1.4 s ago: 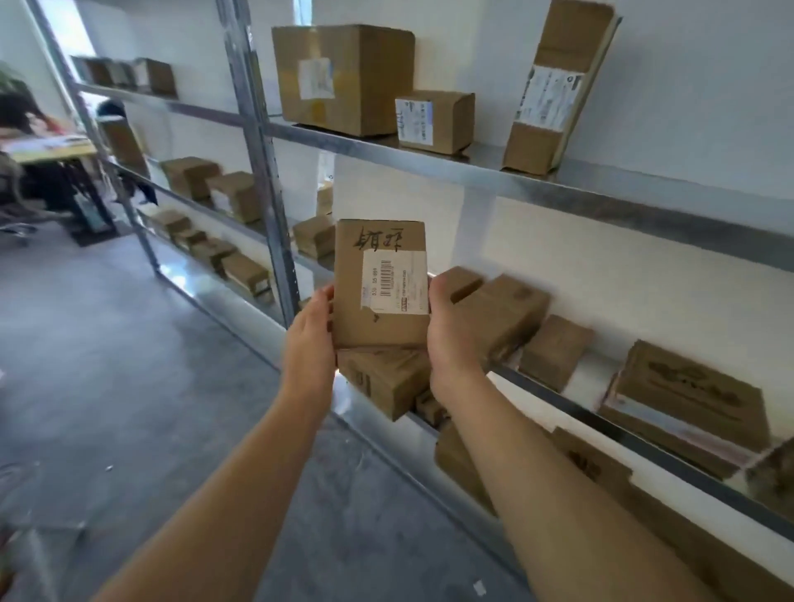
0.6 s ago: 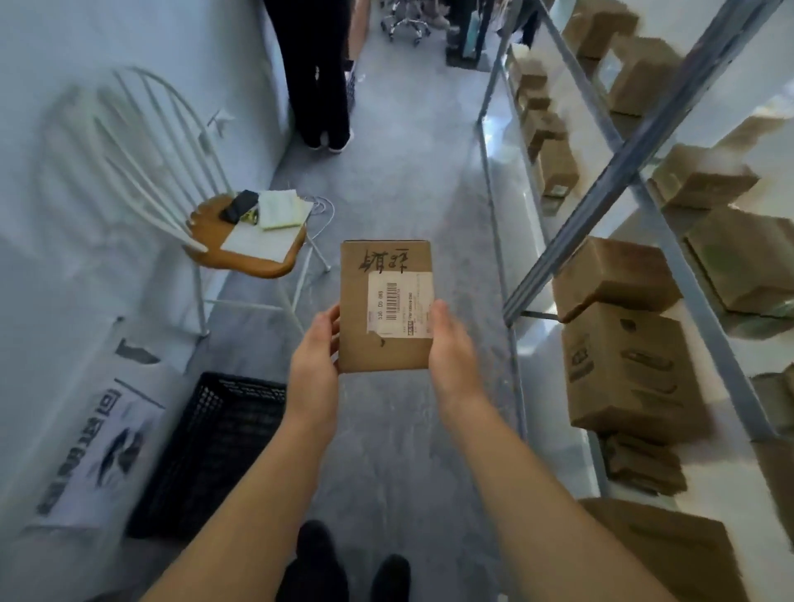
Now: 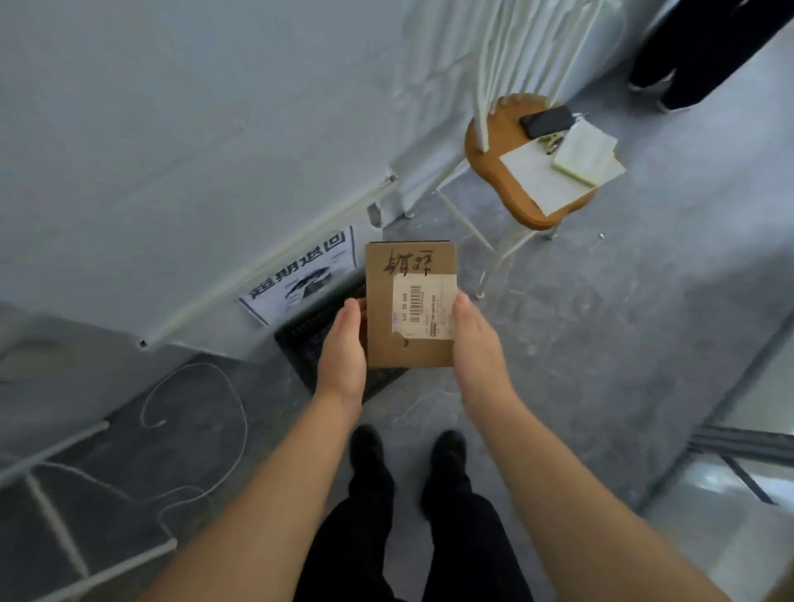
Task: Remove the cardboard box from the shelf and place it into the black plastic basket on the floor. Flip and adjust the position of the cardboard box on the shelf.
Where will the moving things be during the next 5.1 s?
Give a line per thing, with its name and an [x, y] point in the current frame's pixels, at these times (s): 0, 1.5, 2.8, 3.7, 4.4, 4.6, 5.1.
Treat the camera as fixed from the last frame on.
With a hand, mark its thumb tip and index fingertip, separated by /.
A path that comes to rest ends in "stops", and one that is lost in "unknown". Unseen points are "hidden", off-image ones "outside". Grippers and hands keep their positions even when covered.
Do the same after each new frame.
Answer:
small cardboard box with handwriting and barcode label: [411, 304] [325, 345] [336, 311] hidden hidden hidden hidden
left hand: [354, 293]/[386, 295] [300, 341]/[311, 349] [368, 311]/[354, 306] outside/[595, 571] outside unknown
right hand: [462, 293]/[432, 290] [336, 323]/[336, 339] [385, 314]/[392, 304] outside outside unknown

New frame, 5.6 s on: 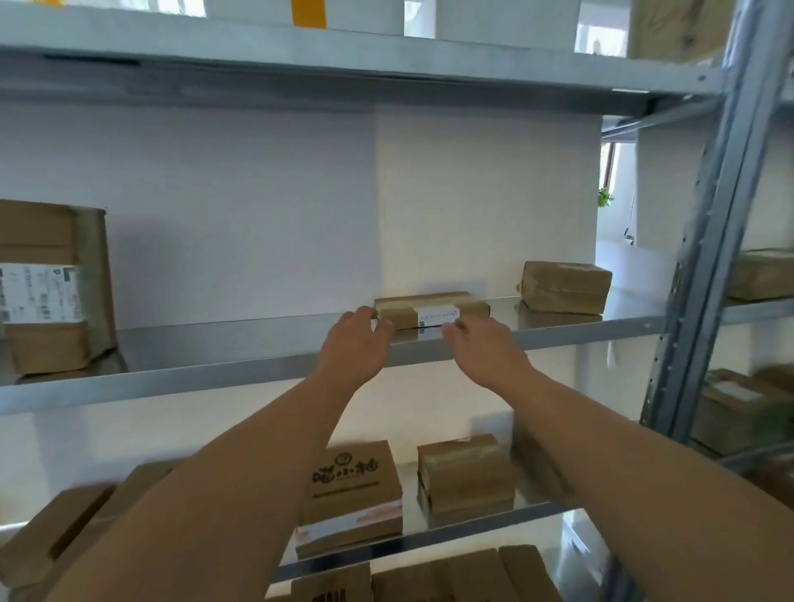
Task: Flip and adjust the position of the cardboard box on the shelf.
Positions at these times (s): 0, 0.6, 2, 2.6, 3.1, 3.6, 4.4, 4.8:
flat cardboard box with white and yellow label: [431, 310] [434, 309] [428, 277] [432, 281] [434, 275] [435, 273] [438, 279] [436, 264]
left hand: [384, 319]/[373, 312] [390, 284]/[381, 297] [365, 252]/[363, 270] [371, 252]/[378, 273] [370, 253]/[383, 266] [367, 252]/[374, 262] [368, 252]/[382, 273] [367, 248]/[383, 259]
right hand: [447, 320]/[453, 337] [483, 287]/[483, 299] [497, 250]/[477, 266] [499, 256]/[481, 276] [498, 258]/[481, 275] [505, 249]/[484, 265] [496, 247]/[480, 260] [500, 244]/[478, 255]

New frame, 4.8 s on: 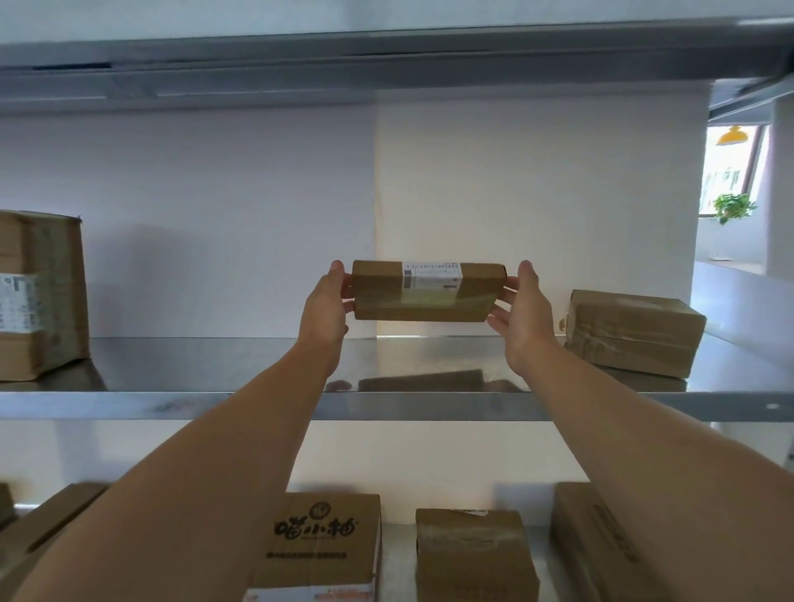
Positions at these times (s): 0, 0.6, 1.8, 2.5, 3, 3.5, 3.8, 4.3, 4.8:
flat cardboard box with white and yellow label: [428, 290] [425, 320] [440, 351] stops
small cardboard box with white and blue label: [634, 334] [634, 334] [634, 334] [634, 334] [628, 331] [634, 305] [633, 306] [639, 310] [657, 311]
left hand: [335, 266]/[357, 280] [345, 282]/[360, 308] [434, 338]/[421, 333] [580, 303]/[572, 319] [598, 280]/[556, 317] [576, 275]/[596, 297] [574, 276]/[577, 296] [572, 276]/[561, 303] [582, 278]/[593, 307]
right hand: [522, 267]/[496, 280] [517, 278]/[487, 311] [538, 331]/[522, 350] [738, 295]/[715, 308] [699, 289]/[660, 321] [696, 272]/[665, 295] [703, 285]/[672, 294] [710, 285]/[680, 297] [722, 281]/[703, 296]

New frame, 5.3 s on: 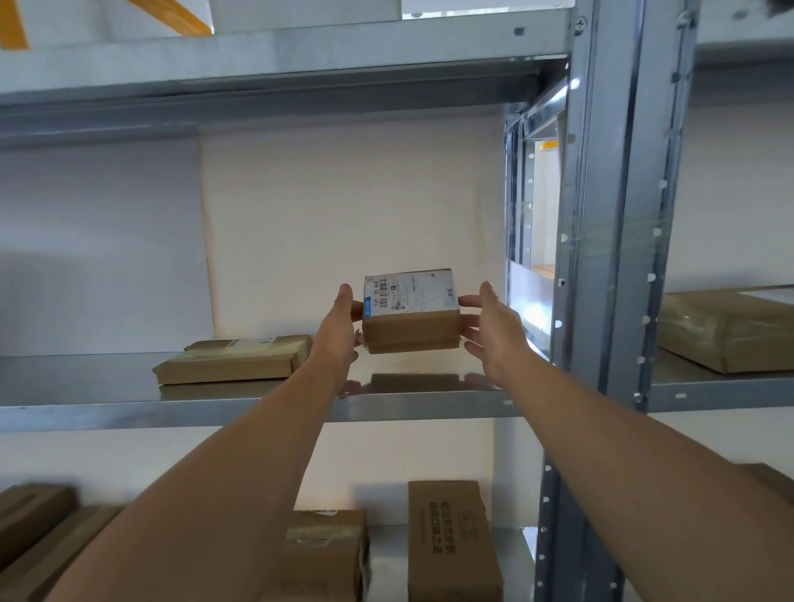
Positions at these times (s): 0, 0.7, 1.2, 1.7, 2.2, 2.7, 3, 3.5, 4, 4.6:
small cardboard box with white and blue label: [411, 310] [405, 308] [405, 303] [410, 321] [416, 334] [413, 330] [413, 330] [413, 330] hidden hidden
left hand: [341, 288]/[370, 306] [334, 285]/[371, 300] [335, 284]/[371, 298] [335, 285]/[371, 306] [352, 300]/[376, 320] [355, 307]/[363, 319] [344, 317]/[354, 327] [75, 491]/[113, 476] outside outside
right hand: [483, 288]/[457, 300] [490, 283]/[449, 308] [490, 276]/[443, 310] [481, 290]/[452, 328] [483, 297]/[458, 328] [483, 316]/[477, 324] [475, 328]/[461, 335] [134, 501]/[129, 509] outside outside

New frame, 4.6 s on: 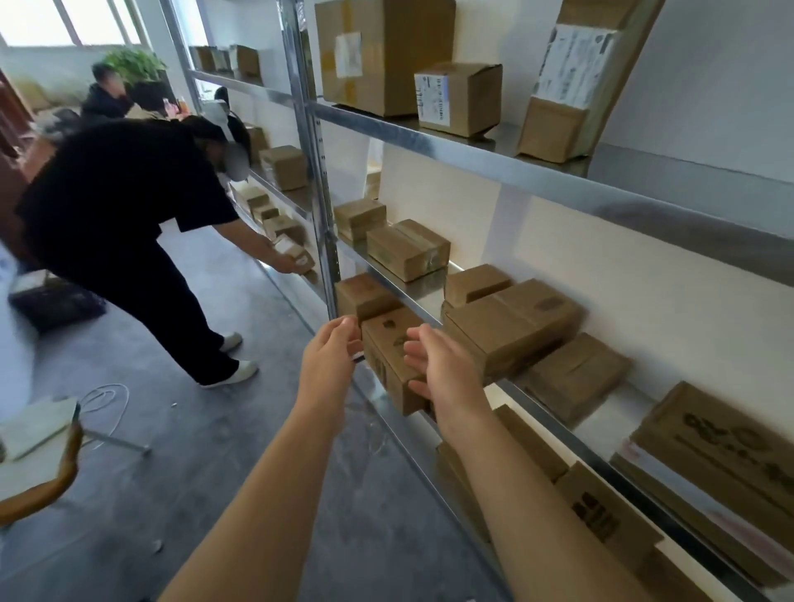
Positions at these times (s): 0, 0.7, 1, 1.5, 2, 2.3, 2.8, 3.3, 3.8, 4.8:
small cardboard box labeled 7786: [360, 217] [360, 217] [360, 217] [360, 217] [360, 217] [361, 214] [360, 220] [361, 209] [358, 201] [355, 201]
left hand: [349, 320]/[367, 322] [325, 226]/[332, 228] [338, 205]/[344, 210] [347, 186]/[351, 189] [349, 183]/[354, 190] [354, 193]/[356, 202] [350, 194]/[355, 206] [345, 182]/[356, 197] [337, 181]/[344, 189] [338, 177]/[346, 185]
right hand: [418, 328]/[403, 334] [357, 233]/[347, 244] [363, 214]/[354, 220] [366, 205]/[359, 212] [363, 199]/[361, 208] [365, 209]/[357, 209] [369, 211]/[363, 219] [371, 199]/[366, 205] stops

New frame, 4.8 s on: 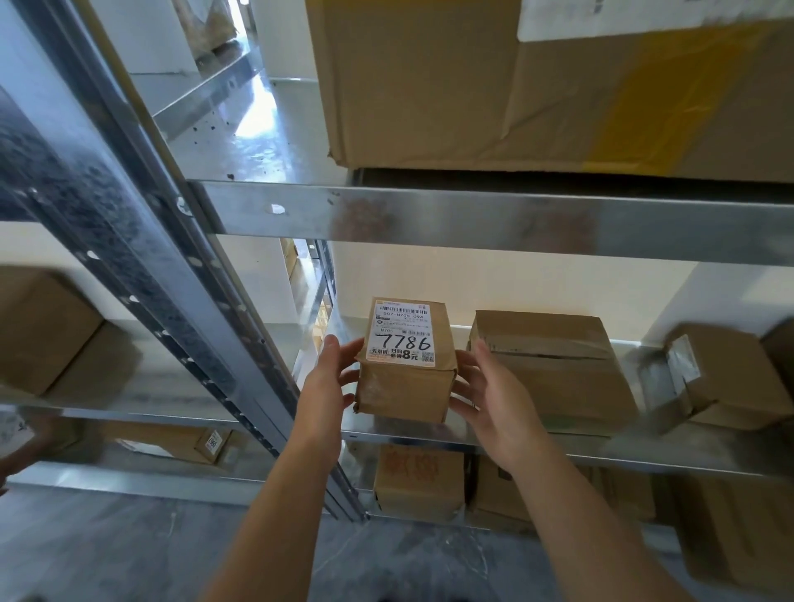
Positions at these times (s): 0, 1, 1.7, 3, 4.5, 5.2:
small cardboard box labeled 7786: [406, 359] [400, 351] [394, 342] [381, 347] stops
left hand: [330, 335]/[369, 343] [330, 335]/[364, 342] [324, 331]/[360, 333] [327, 350]/[333, 352] [480, 342]/[473, 351] [486, 342]/[484, 356]
right hand: [475, 345]/[445, 357] [470, 340]/[439, 353] [456, 336]/[426, 349] [436, 360]/[420, 366] [683, 351]/[646, 358] [670, 359]/[632, 366]

